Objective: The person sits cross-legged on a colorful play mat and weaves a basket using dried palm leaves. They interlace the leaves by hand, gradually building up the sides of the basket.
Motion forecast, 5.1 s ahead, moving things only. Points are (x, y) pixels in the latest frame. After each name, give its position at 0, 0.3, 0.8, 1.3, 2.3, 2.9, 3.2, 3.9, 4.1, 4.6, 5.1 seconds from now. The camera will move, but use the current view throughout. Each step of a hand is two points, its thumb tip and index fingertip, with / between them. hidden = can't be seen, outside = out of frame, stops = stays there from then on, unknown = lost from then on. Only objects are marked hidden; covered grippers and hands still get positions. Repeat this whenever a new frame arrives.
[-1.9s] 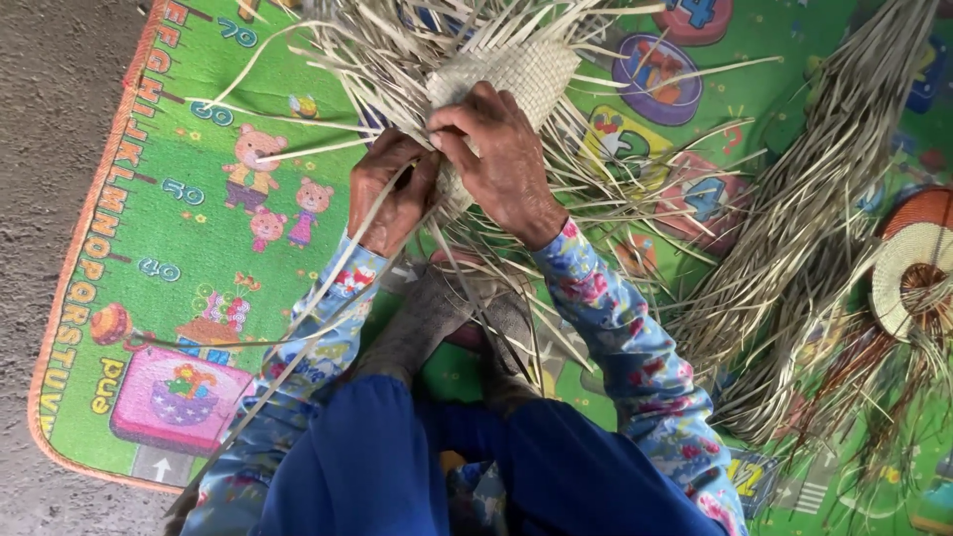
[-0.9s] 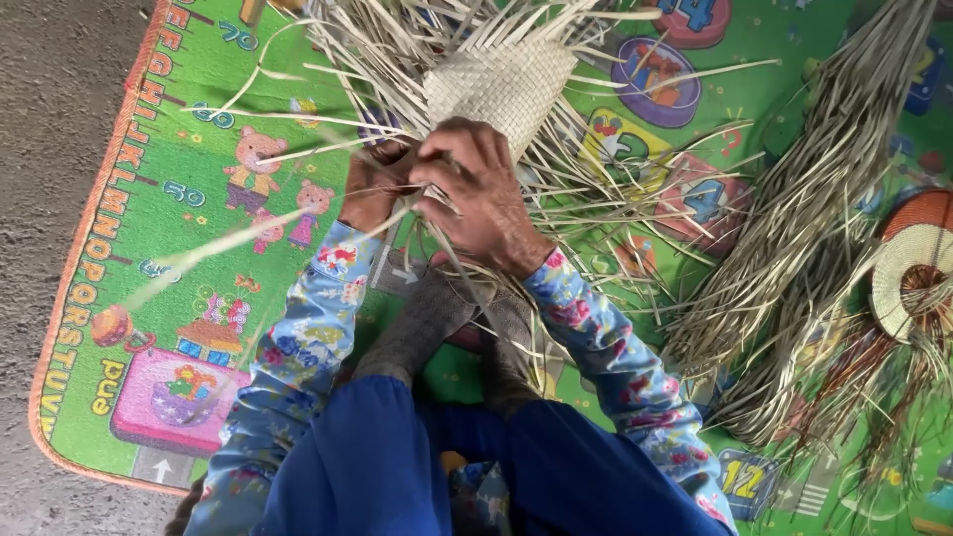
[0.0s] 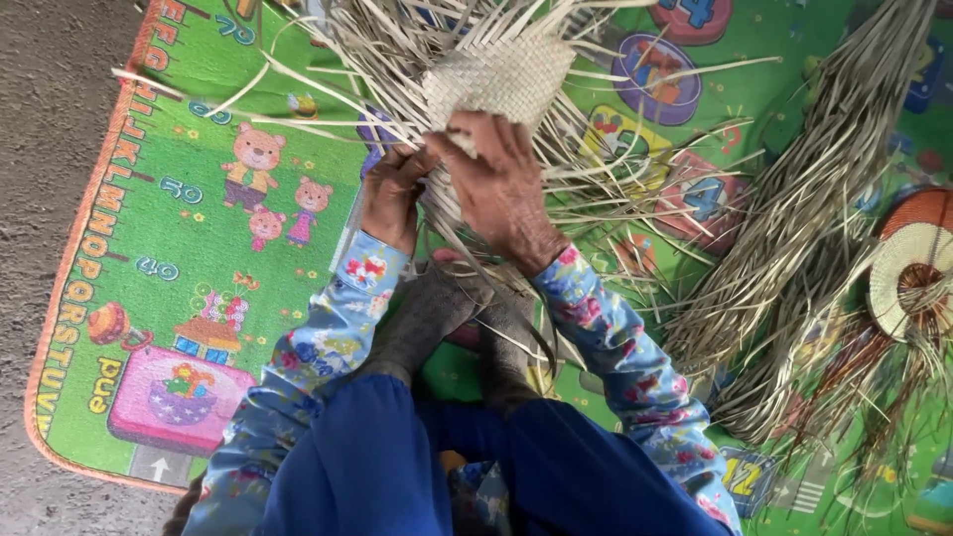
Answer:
left hand: (433, 149)/(424, 153) (435, 141)/(413, 135) (406, 154)/(387, 118) (398, 162)/(395, 164) (434, 162)/(440, 153) (430, 155)/(442, 154) (435, 154)/(446, 157) (433, 157)/(445, 163) (428, 149)/(436, 154) (444, 152)/(449, 159) (433, 148)/(440, 153)
right hand: (448, 144)/(431, 126) (439, 146)/(419, 114) (364, 212)/(357, 204) (449, 128)/(437, 122) (442, 151)/(429, 147) (430, 144)/(443, 131) (428, 136)/(443, 130) (426, 134)/(447, 140) (434, 149)/(440, 152) (420, 126)/(429, 126) (437, 158)/(445, 161)

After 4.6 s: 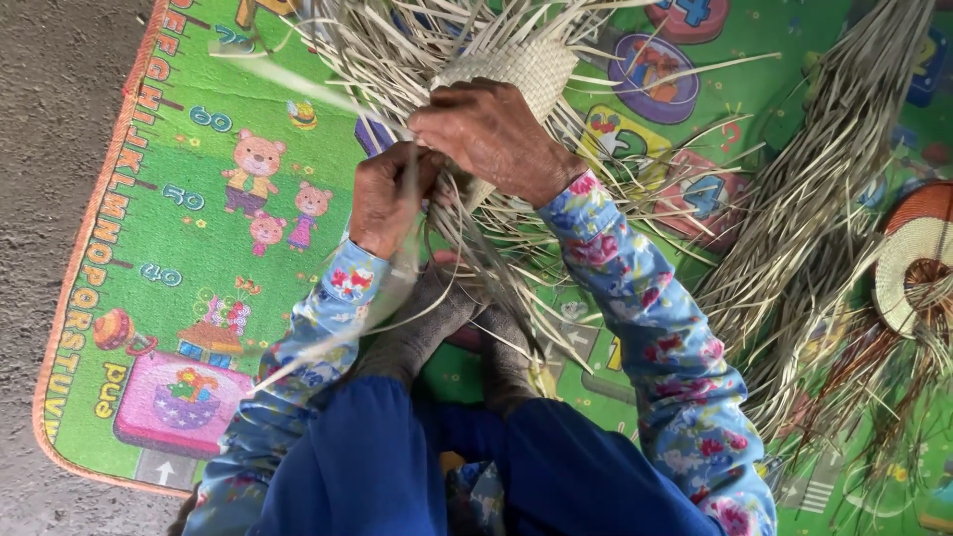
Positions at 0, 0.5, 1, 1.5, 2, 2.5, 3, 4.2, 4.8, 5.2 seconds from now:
left hand: (440, 155)/(445, 162) (429, 152)/(436, 157) (446, 160)/(452, 168) (436, 151)/(441, 154) (433, 141)/(432, 157) (428, 118)/(422, 143) (422, 105)/(412, 140) (424, 143)/(426, 158) (433, 150)/(427, 148) (436, 158)/(422, 145)
right hand: (415, 131)/(424, 130) (432, 161)/(440, 164) (418, 127)/(426, 132) (427, 141)/(429, 130) (432, 132)/(434, 134) (394, 212)/(404, 153) (581, 168)/(644, 103) (503, 165)/(495, 132) (443, 152)/(409, 136) (435, 158)/(417, 130)

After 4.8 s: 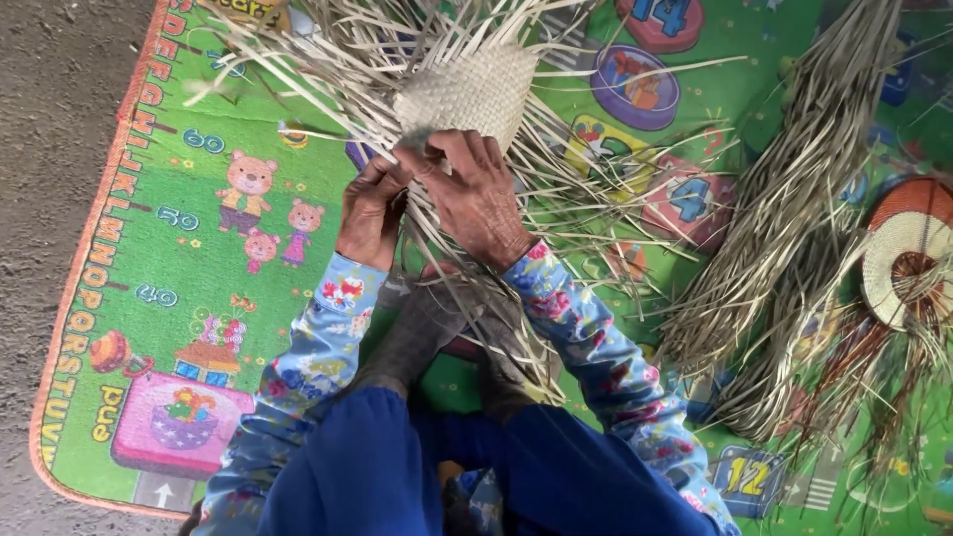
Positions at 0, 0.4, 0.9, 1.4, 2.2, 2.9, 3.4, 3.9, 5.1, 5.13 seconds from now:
left hand: (419, 162)/(414, 161) (422, 170)/(408, 159) (418, 152)/(412, 164) (410, 149)/(376, 136) (416, 245)/(399, 246) (397, 167)/(406, 161) (404, 167)/(408, 164) (410, 167)/(416, 167) (392, 159)/(413, 168) (393, 161)/(415, 169)
right hand: (428, 164)/(395, 150) (420, 170)/(402, 144) (428, 171)/(398, 143) (420, 157)/(412, 146) (414, 139)/(403, 134) (437, 165)/(405, 141) (416, 158)/(393, 149) (406, 157)/(404, 142) stops

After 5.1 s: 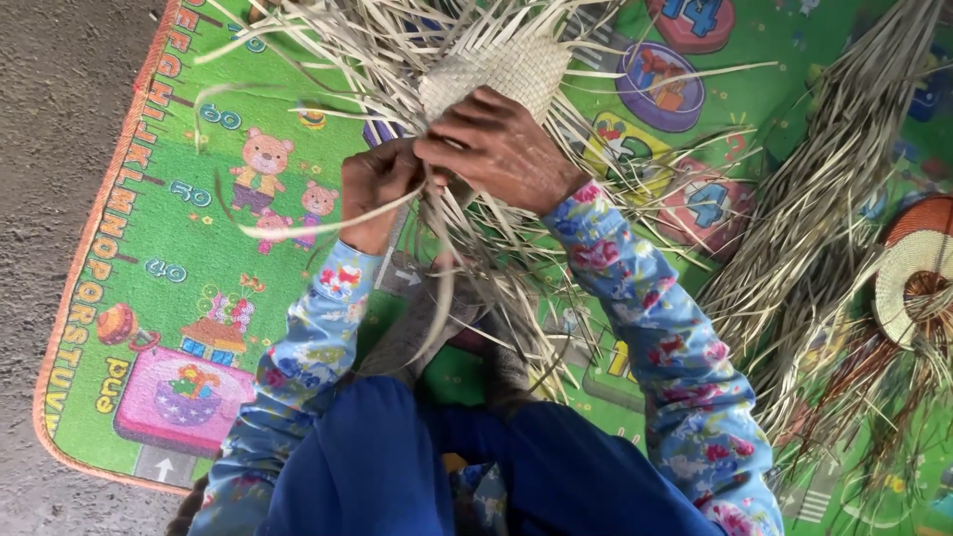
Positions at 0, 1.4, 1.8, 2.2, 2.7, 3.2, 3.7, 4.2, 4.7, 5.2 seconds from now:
left hand: (417, 149)/(438, 158) (428, 155)/(436, 160) (418, 143)/(427, 165) (428, 166)/(434, 164) (432, 153)/(439, 165) (408, 150)/(416, 155) (418, 153)/(407, 164) (422, 147)/(417, 161) (427, 142)/(445, 142) (429, 159)/(435, 140)
right hand: (428, 145)/(423, 140) (420, 137)/(429, 135) (436, 164)/(432, 161) (407, 136)/(391, 130) (428, 141)/(429, 128) (429, 178)/(433, 173) (422, 181)/(425, 153) (599, 140)/(621, 80) (439, 175)/(411, 135) (446, 176)/(414, 138)

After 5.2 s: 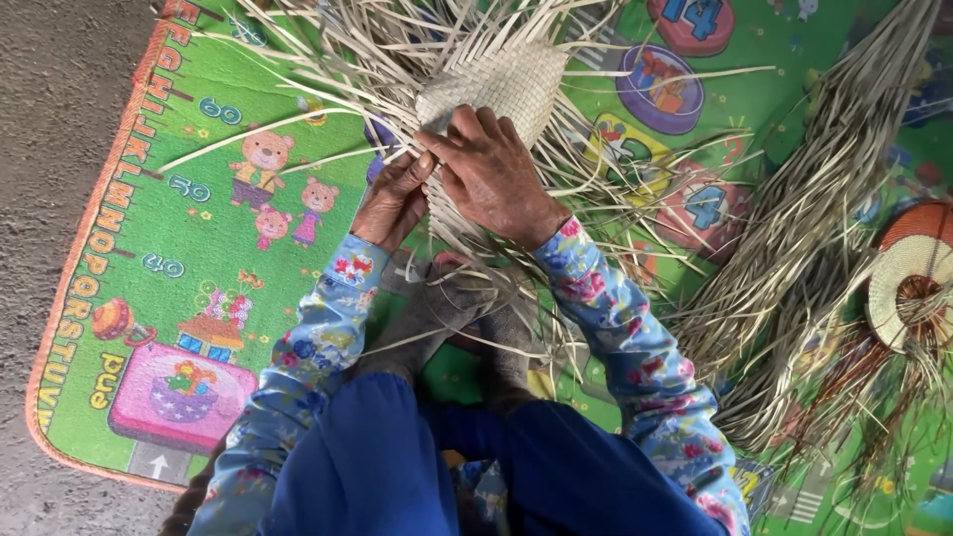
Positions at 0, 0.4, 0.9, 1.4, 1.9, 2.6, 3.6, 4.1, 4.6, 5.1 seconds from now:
partly woven palm-leaf basket: (487, 104) (485, 98) (471, 103) (475, 104) (497, 114) (479, 123) (471, 111) (470, 122) (465, 132) (474, 125)
left hand: (431, 156)/(436, 138) (423, 145)/(402, 138) (415, 127)/(424, 151) (387, 114)/(403, 106) (422, 120)/(426, 122) (483, 189)/(434, 134) (409, 147)/(415, 159) (421, 155)/(425, 152) (411, 157)/(415, 150) (410, 157)/(417, 155)
right hand: (448, 174)/(416, 135) (431, 145)/(412, 119) (409, 137)/(431, 135) (329, 149)/(312, 149) (231, 315)/(148, 265) (478, 187)/(518, 159) (467, 175)/(459, 138) (427, 157)/(392, 158) (422, 146)/(395, 52) (426, 147)/(405, 127)

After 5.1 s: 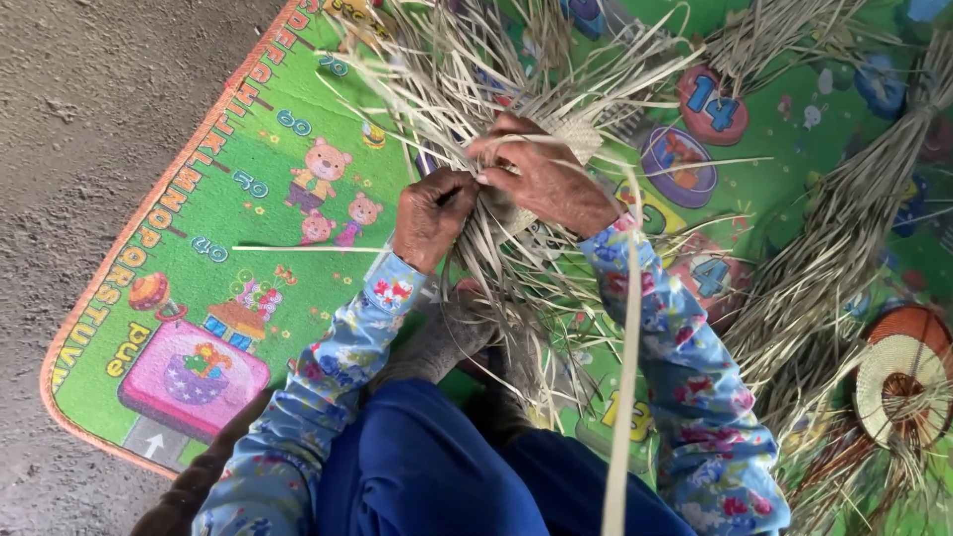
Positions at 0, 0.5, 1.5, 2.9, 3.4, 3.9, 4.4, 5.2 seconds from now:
left hand: (474, 185)/(480, 184) (469, 187)/(480, 192) (475, 192)/(479, 194) (465, 185)/(474, 193) (475, 189)/(469, 197) (462, 179)/(460, 194) (438, 189)/(442, 180) (463, 176)/(458, 195)
right hand: (488, 179)/(473, 159) (472, 179)/(471, 170) (463, 180)/(467, 177) (487, 192)/(478, 197) (474, 166)/(474, 163) (486, 197)/(484, 184) (453, 239)/(457, 218) (565, 207)/(584, 164)

